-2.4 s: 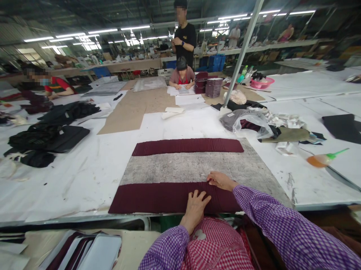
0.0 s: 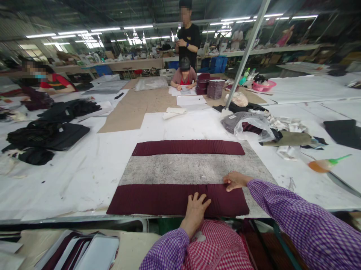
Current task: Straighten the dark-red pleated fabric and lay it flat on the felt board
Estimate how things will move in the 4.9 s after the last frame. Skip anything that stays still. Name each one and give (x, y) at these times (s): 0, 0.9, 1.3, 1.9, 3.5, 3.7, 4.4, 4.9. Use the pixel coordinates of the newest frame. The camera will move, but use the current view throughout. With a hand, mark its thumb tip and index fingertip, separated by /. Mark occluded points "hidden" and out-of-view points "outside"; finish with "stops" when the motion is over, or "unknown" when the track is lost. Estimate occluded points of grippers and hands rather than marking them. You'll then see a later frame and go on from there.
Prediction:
right hand: (226, 187)/(227, 185) (233, 190)/(235, 189) (215, 187)/(212, 183) (206, 188)/(204, 185) (228, 189)/(229, 188) stops

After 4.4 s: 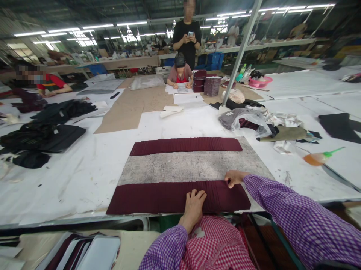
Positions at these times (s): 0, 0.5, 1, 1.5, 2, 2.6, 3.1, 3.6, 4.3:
left hand: (200, 207)/(208, 195) (200, 206)/(208, 195) (207, 202)/(212, 196) (216, 202)/(216, 195) (214, 207)/(221, 198) (211, 209)/(220, 199) (150, 238)/(154, 230) unknown
right hand: (227, 186)/(228, 184) (228, 186)/(227, 184) (224, 182)/(224, 180) (227, 186)/(227, 183) (229, 182)/(230, 179) (221, 187)/(220, 176) (217, 189)/(216, 178) (206, 187)/(206, 177) (221, 199)/(220, 195)

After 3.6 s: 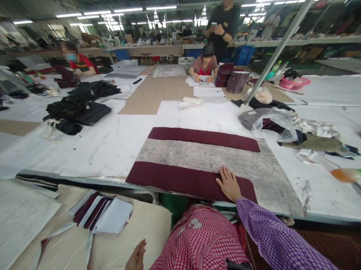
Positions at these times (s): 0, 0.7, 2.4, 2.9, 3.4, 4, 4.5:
right hand: (217, 178)/(219, 169) (232, 190)/(231, 187) (238, 190)/(235, 188) (251, 196)/(242, 201) (252, 198)/(245, 196) (261, 198)/(256, 195) (246, 197)/(244, 198)

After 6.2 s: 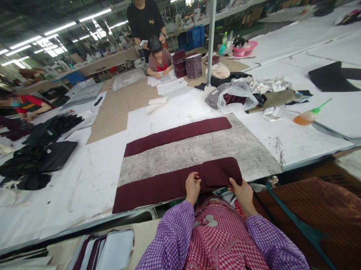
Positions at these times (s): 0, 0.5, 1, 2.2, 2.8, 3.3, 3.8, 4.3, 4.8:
left hand: (201, 176)/(199, 174) (201, 171)/(198, 171) (201, 166)/(199, 165) (201, 165)/(199, 164) (205, 174)/(202, 169) (205, 174)/(203, 169) (204, 174)/(202, 169) (203, 172)/(201, 169) (201, 171)/(199, 167)
right hand: (230, 177)/(231, 180) (229, 178)/(231, 181) (229, 179)/(230, 181) (229, 179)/(229, 180) (230, 178)/(229, 180) (238, 174)/(237, 175) (231, 177)/(232, 179) (229, 177)/(230, 178) (229, 176)/(229, 179)

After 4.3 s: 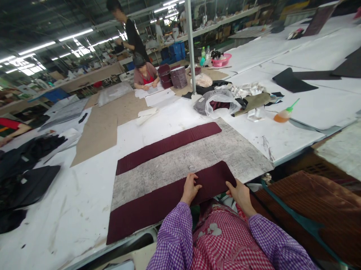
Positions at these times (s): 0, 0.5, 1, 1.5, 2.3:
left hand: (201, 180)/(198, 176) (199, 179)/(196, 175) (205, 180)/(202, 173) (210, 184)/(209, 178) (209, 185)/(207, 173)
right hand: (226, 181)/(227, 182) (226, 181)/(227, 183) (226, 180)/(228, 182) (225, 181)/(229, 182) (230, 173)/(233, 176)

